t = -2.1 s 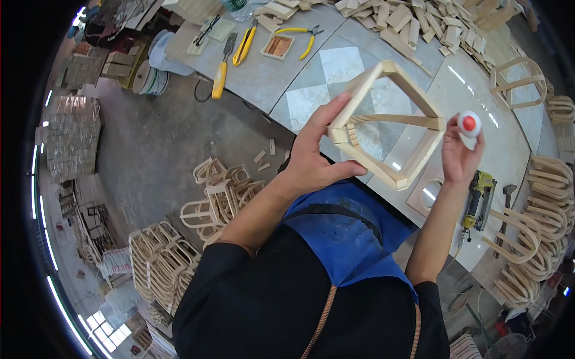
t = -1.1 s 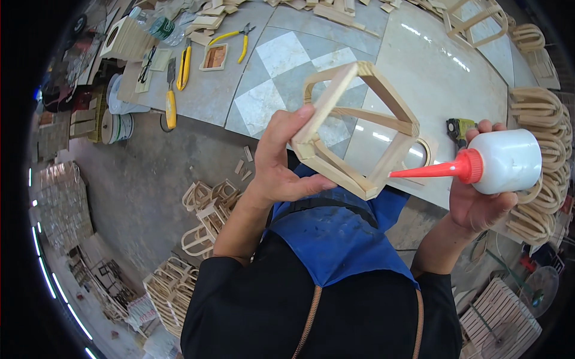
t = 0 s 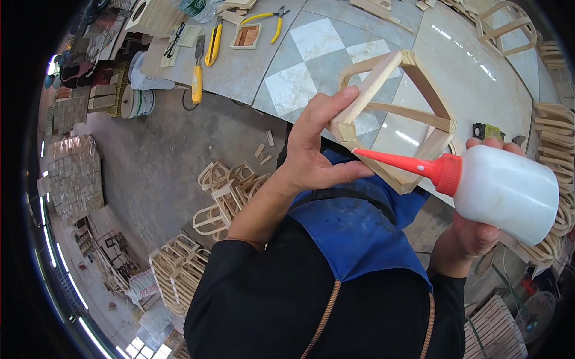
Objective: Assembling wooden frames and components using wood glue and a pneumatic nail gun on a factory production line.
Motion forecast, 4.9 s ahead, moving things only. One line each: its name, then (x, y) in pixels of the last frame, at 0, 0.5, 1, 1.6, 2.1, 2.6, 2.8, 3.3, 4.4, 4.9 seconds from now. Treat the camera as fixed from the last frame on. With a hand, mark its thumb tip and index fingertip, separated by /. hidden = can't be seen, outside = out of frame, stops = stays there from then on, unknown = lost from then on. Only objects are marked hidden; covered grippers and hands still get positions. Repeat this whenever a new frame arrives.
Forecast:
bent wooden lantern frame: (394, 119) (393, 123) (394, 124) (393, 127) (394, 127) (392, 127) (389, 124) (379, 116) (370, 107) (369, 105)
white glue bottle with red nozzle: (494, 190) (486, 176) (489, 170) (497, 154) (515, 132) (524, 131) (525, 138) (528, 156) (519, 180) (507, 200)
left hand: (368, 174)/(352, 92) (371, 178)/(360, 101) (371, 180)/(361, 103) (368, 183)/(358, 106) (362, 184)/(353, 109) (359, 183)/(346, 104) (355, 180)/(339, 100) (350, 169)/(317, 84) (343, 155)/(301, 72) (344, 152)/(302, 70)
right hand: (477, 234)/(504, 130) (477, 213)/(507, 129) (482, 206)/(516, 131) (489, 184)/(519, 134) (500, 153)/(526, 122) (514, 144)/(531, 123) (515, 150)/(531, 129) (518, 167)/(530, 147) (508, 193)/(527, 169) (494, 220)/(517, 184)

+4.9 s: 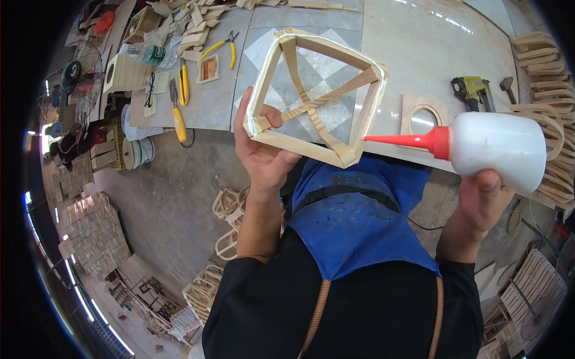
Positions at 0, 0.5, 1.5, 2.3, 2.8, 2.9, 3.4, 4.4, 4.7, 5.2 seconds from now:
bent wooden lantern frame: (314, 99) (319, 98) (354, 111) (292, 91) (299, 82) (301, 85) (320, 93) (294, 98) (297, 124) (310, 116)
white glue bottle with red nozzle: (487, 149) (476, 164) (473, 132) (393, 36) stops
square plywood panel with round hole: (424, 121) (424, 121) (424, 121) (424, 121) (425, 125) (425, 122) (383, 98) (425, 92) (421, 109) (421, 112)
yellow-green pneumatic nail gun: (473, 95) (473, 95) (473, 95) (473, 95) (473, 95) (473, 95) (473, 95) (473, 95) (473, 95) (462, 82)
left hand: (301, 152)/(245, 89) (308, 154)/(251, 89) (344, 171)/(303, 102) (278, 143)/(234, 98) (284, 130)/(266, 112) (287, 132)/(268, 114) (329, 153)/(275, 98) (307, 134)/(264, 74) (334, 109)/(325, 76) (350, 106)/(337, 87)
right hand: (486, 177)/(505, 127) (466, 197)/(496, 131) (479, 162)/(486, 97) (418, 45)/(380, 41) (430, 155)/(430, 143) (430, 155)/(430, 142) (397, 174)/(393, 144) (424, 135)/(421, 112) (423, 139)/(424, 121) (469, 115)/(480, 103)

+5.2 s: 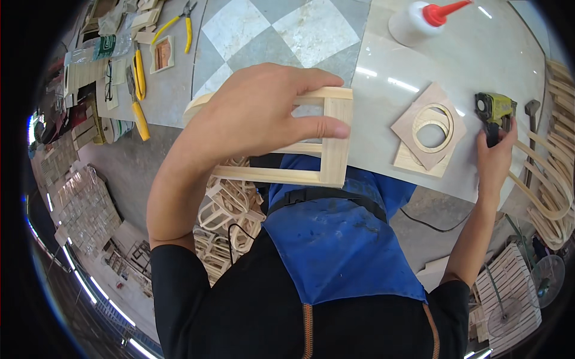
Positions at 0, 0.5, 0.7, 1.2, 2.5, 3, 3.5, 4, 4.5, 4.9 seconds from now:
bent wooden lantern frame: (280, 139) (281, 132) (279, 132) (280, 134) (279, 134) (275, 139) (334, 107) (308, 123) (279, 119) (279, 125)
square plywood panel with round hole: (429, 127) (429, 127) (429, 127) (429, 127) (429, 127) (429, 127) (429, 127) (433, 124) (360, 156) (266, 150)
yellow-green pneumatic nail gun: (496, 117) (524, 163) (458, 199) (416, 184) (409, 192) (491, 152) (503, 116) (503, 134) stops
left hand: (337, 133)/(323, 90) (343, 135)/(328, 86) (340, 134)/(327, 87) (338, 136)/(329, 93) (332, 131)/(330, 90) (327, 145)/(327, 86) (308, 186)/(255, 84) (292, 198)/(220, 118) (279, 199)/(194, 129) (275, 205)/(190, 140)
right hand: (483, 133)/(499, 122) (510, 188)/(517, 171) (445, 204)/(463, 175) (411, 203)/(419, 164) (405, 218)/(410, 170) (479, 174)/(490, 148) (499, 123)/(511, 115) (426, 161)/(434, 145) (364, 270)/(375, 259) (309, 261)/(291, 249)

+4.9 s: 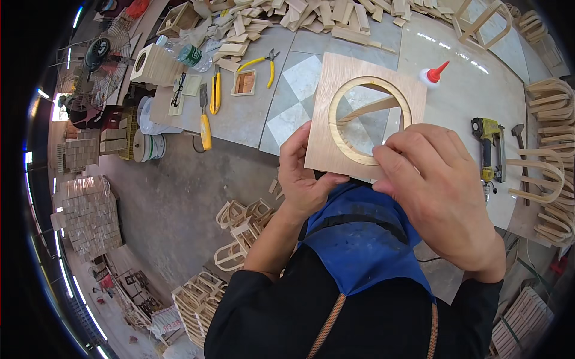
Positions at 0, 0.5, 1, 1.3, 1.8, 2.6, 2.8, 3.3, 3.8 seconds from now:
bent wooden lantern frame: (364, 121) (344, 113) (344, 112) (345, 115) (348, 115) (350, 116) (355, 116) (324, 107) (318, 139)
square plywood panel with round hole: (368, 119) (345, 107) (335, 105) (337, 107) (345, 107) (348, 109) (354, 109) (307, 101) (295, 130)
left hand: (350, 179)/(303, 123) (336, 168)/(288, 119) (330, 163)/(267, 114) (327, 163)/(272, 116) (333, 161)/(280, 114) (338, 164)/(287, 115) (342, 165)/(288, 115) (291, 155)/(252, 105) (281, 182)/(255, 98)
right hand: (388, 182)/(387, 154) (387, 181)/(412, 127) (369, 166)/(398, 119) (368, 166)/(397, 122) (372, 161)/(400, 124) (376, 162)/(403, 126) (377, 163)/(405, 127) (367, 171)/(387, 132) (388, 152)/(394, 101)

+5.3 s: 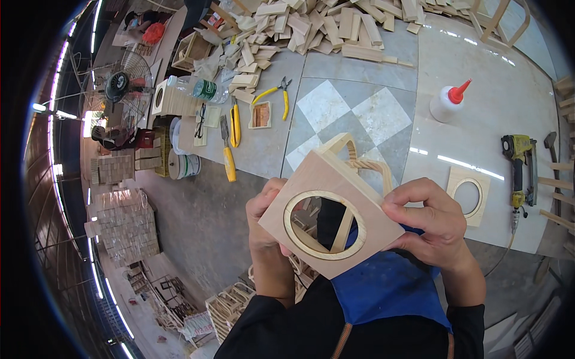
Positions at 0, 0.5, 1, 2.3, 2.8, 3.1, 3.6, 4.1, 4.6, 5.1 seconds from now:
bent wooden lantern frame: (343, 197) (345, 198) (344, 191) (346, 179) (344, 177) (351, 184) (357, 200) (362, 191) (360, 185) (362, 194)
square plywood panel with round hole: (327, 221) (328, 219) (331, 213) (353, 167) (365, 165) (376, 178) (382, 176) (381, 161) (373, 153) (375, 168)
yellow-green pneumatic nail gun: (520, 166) (520, 166) (520, 166) (520, 158) outside (571, 207) (532, 198) (532, 172) (517, 162) (510, 174)
left hand: (289, 257)/(281, 190) (286, 257)/(290, 187) (302, 235)/(294, 177) (332, 212)/(305, 145) (353, 219)/(319, 142) (364, 228)/(336, 149) (367, 221)/(342, 148) (370, 205)/(330, 138) (370, 201)/(323, 141) (367, 214)/(325, 149)
right hand: (382, 244)/(380, 210) (384, 244)/(383, 210) (387, 235)/(387, 204) (511, 178)/(525, 161) (572, 195)/(569, 176) (547, 261)/(551, 210) (507, 275)/(505, 263) (542, 229)/(540, 250) (538, 216)/(540, 233) (527, 231)/(528, 247)

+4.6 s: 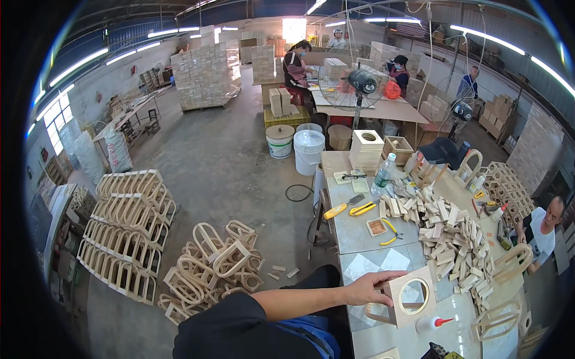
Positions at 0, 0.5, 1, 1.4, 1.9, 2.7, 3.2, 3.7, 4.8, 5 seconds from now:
bent wooden lantern frame: (394, 300) (392, 303) (386, 300) (388, 303) (394, 299) (402, 301) (397, 300) (398, 300) (408, 287) (410, 286)
square plywood panel with round hole: (413, 296) (410, 300) (407, 298) (407, 302) (408, 304) (412, 309) (410, 311) (412, 310) (424, 295) (424, 293)
yellow-green pneumatic nail gun: (442, 354) (434, 354) (429, 353) outside outside outside (429, 357) (434, 351) (439, 334) (439, 331)
left hand: (390, 308)/(405, 275) (384, 310)/(404, 277) (381, 308)/(402, 276) (382, 312)/(403, 280) (381, 313)/(405, 283) (380, 318)/(409, 288) (379, 324)/(412, 297) (383, 324)/(415, 297) (406, 283)/(417, 260) (394, 312)/(406, 284)
right hand: outside outside outside outside outside outside outside/(419, 346) (400, 357)/(423, 331) (421, 337)/(426, 345) (424, 340)/(422, 354)

